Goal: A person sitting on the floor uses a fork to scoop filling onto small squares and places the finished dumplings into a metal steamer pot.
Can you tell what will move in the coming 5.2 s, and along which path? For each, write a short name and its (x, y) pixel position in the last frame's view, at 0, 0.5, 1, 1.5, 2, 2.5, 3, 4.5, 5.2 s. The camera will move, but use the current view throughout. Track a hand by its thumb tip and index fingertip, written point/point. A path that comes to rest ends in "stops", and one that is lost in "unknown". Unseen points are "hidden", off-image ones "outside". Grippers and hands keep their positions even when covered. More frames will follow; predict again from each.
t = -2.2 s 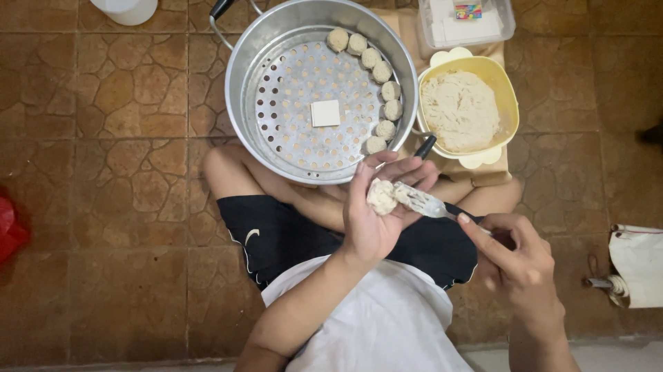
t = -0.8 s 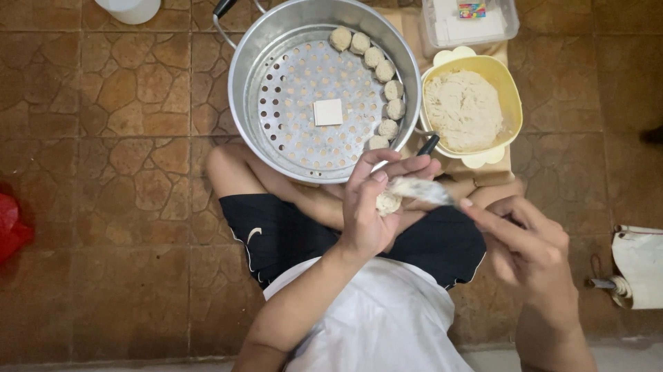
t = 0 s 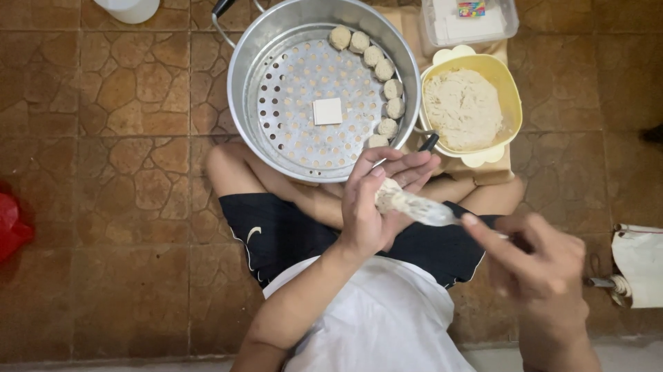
metal fork: (453, 219) (450, 215) (467, 214) (459, 218) (445, 213) (451, 218) (454, 220) (437, 220) (447, 225)
left hand: (384, 174)/(397, 154) (354, 150)/(381, 122) (381, 168)/(384, 131) (393, 180)/(401, 146) (384, 165)/(398, 149) (383, 167)/(391, 142) (382, 167)/(389, 145) (377, 160)/(379, 140) (376, 160)/(378, 141)
right hand: (494, 237)/(471, 219) (485, 234)/(469, 212) (499, 241)/(486, 214) (499, 240)/(476, 217) (481, 245)/(460, 213) (487, 247)/(465, 219) (495, 246)/(469, 219) (476, 247)/(451, 217) (485, 254)/(464, 223)

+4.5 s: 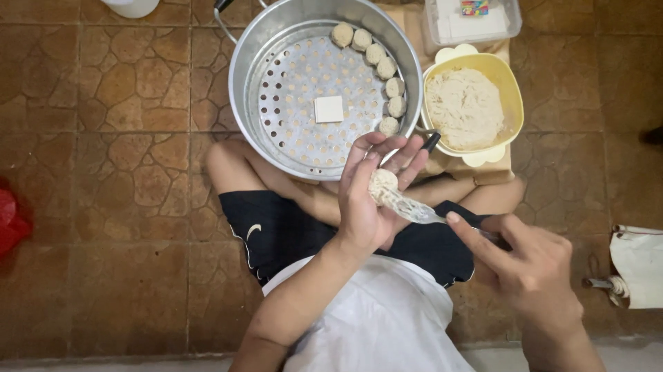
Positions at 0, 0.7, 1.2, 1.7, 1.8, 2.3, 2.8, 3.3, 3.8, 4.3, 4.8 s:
metal fork: (438, 219) (448, 224) (441, 220) (467, 217) (442, 215) (433, 211) (453, 213) (456, 219) (440, 223) (441, 215) (459, 209)
left hand: (378, 158)/(381, 138) (377, 157)/(380, 139) (369, 152)/(379, 136) (383, 161)/(387, 124) (389, 168)/(390, 132) (388, 169)/(388, 138) (368, 153)/(384, 133) (385, 159)/(387, 127) (382, 165)/(382, 133) (389, 168)/(389, 138) (385, 167)/(387, 139)
right hand: (477, 246)/(453, 216) (486, 253)/(466, 222) (475, 245)/(459, 217) (503, 248)/(481, 218) (479, 247)/(455, 215) (470, 248)/(444, 212) (490, 249)/(466, 216) (487, 242)/(471, 221) (486, 252)/(454, 220) (460, 260)/(457, 215) (497, 244)/(475, 211)

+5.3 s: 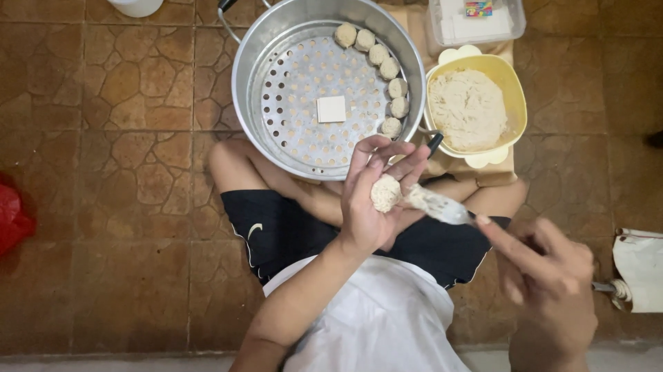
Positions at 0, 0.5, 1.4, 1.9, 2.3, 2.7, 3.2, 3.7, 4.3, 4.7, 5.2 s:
metal fork: (468, 218) (450, 214) (456, 216) (471, 213) (448, 213) (452, 216) (461, 212) (497, 167) (524, 126) (513, 117) (508, 117)
round dumpling with pale filling: (385, 193) (382, 190) (384, 197) (388, 198) (389, 200) (383, 195) (384, 190) (377, 186) (382, 160) stops
left hand: (381, 164)/(385, 140) (383, 165)/(384, 122) (387, 160)/(393, 131) (392, 163)/(398, 131) (396, 172)/(400, 133) (380, 162)/(391, 131) (387, 161)/(390, 124) (357, 146)/(381, 133) (377, 136)/(391, 119) stops
right hand: (502, 264)/(482, 222) (495, 246)/(465, 211) (499, 247)/(472, 215) (511, 255)/(487, 214) (489, 251)/(464, 213) (493, 245)/(467, 215) (499, 240)/(474, 209) (537, 206)/(521, 176) (547, 127)/(563, 135) (530, 115)/(547, 125) (524, 124)/(532, 130)

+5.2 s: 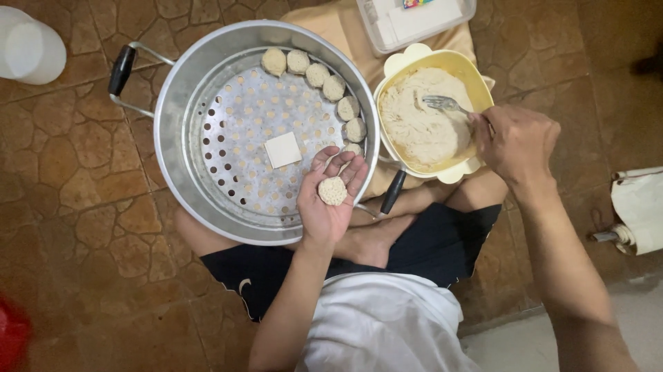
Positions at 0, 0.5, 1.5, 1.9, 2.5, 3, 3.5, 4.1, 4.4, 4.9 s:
metal fork: (462, 110) (476, 118) (403, 235) (401, 236) (416, 240) (429, 233) (483, 141) (504, 154) (508, 156) (520, 162)
round dumpling with pale filling: (331, 191) (329, 192) (334, 241) (337, 257) (335, 269) (333, 269) (321, 238) (324, 201) stops
left hand: (323, 170)/(333, 148) (319, 169)/(330, 150) (312, 208)/(333, 191) (322, 230)/(337, 202) (326, 247)/(325, 217) (325, 247)/(322, 219) (296, 209)/(317, 193) (307, 177)/(324, 158) (302, 178)/(321, 159) (304, 184)/(324, 165)
right hand: (480, 115)/(489, 121) (494, 122)/(513, 147) (445, 228)/(424, 228) (441, 245)/(417, 237) (464, 243)/(438, 240) (476, 237)/(452, 229) (518, 179)/(505, 157) (518, 183)/(507, 161) (524, 186)/(512, 164) (540, 198)/(529, 168)

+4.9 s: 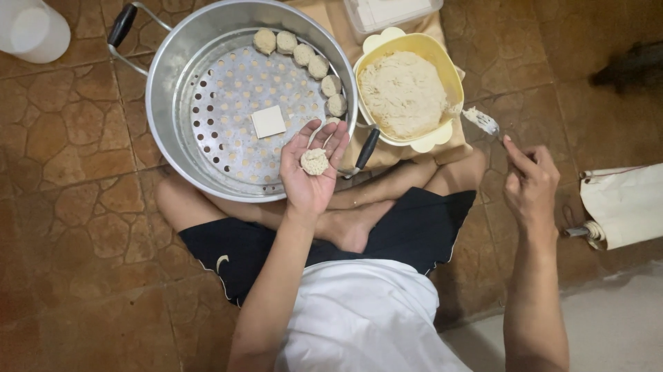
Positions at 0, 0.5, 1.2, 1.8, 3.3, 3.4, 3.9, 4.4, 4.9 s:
metal fork: (498, 133) (491, 115) (395, 189) (407, 193) (405, 196) (400, 198) (422, 192) (392, 197) (389, 193)
round dumpling with pale filling: (314, 161) (317, 161) (330, 185) (330, 200) (338, 203) (337, 202) (334, 197) (320, 193) (328, 186)
left hand: (297, 138)/(316, 121) (299, 134)/(318, 120) (316, 158)/(329, 137) (328, 175)/(331, 149) (302, 161)/(346, 143) (301, 161)/(345, 144) (292, 161)/(340, 143) (307, 157)/(315, 124) (311, 157)/(328, 137)
right hand: (518, 168)/(506, 138) (514, 144)/(503, 120) (428, 217)/(400, 188) (448, 210)/(417, 188) (440, 225)/(413, 193) (442, 216)/(406, 194) (467, 214)/(431, 189) (427, 209)/(399, 191) (429, 221)/(393, 190)

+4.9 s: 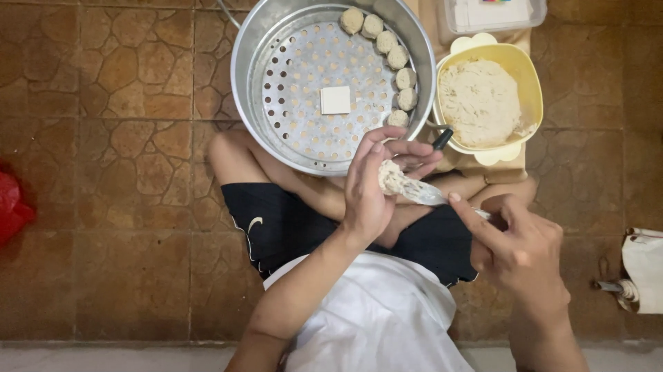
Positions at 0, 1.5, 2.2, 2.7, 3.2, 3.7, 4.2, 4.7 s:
metal fork: (445, 199) (460, 195) (451, 199) (453, 204) (461, 204) (455, 205) (462, 201) (444, 209)
left hand: (381, 146)/(402, 130) (389, 155)/(410, 135) (391, 157)/(412, 135) (387, 149)/(408, 133) (379, 144)/(402, 130) (379, 147)/(401, 130) (382, 145)/(401, 130) (366, 139)/(399, 124)
right hand: (479, 236)/(453, 196) (493, 232)/(469, 193) (488, 241)/(460, 196) (489, 240)/(462, 200) (495, 228)/(472, 200) (501, 232)/(467, 197) (504, 230)/(472, 193) (487, 230)/(452, 199)

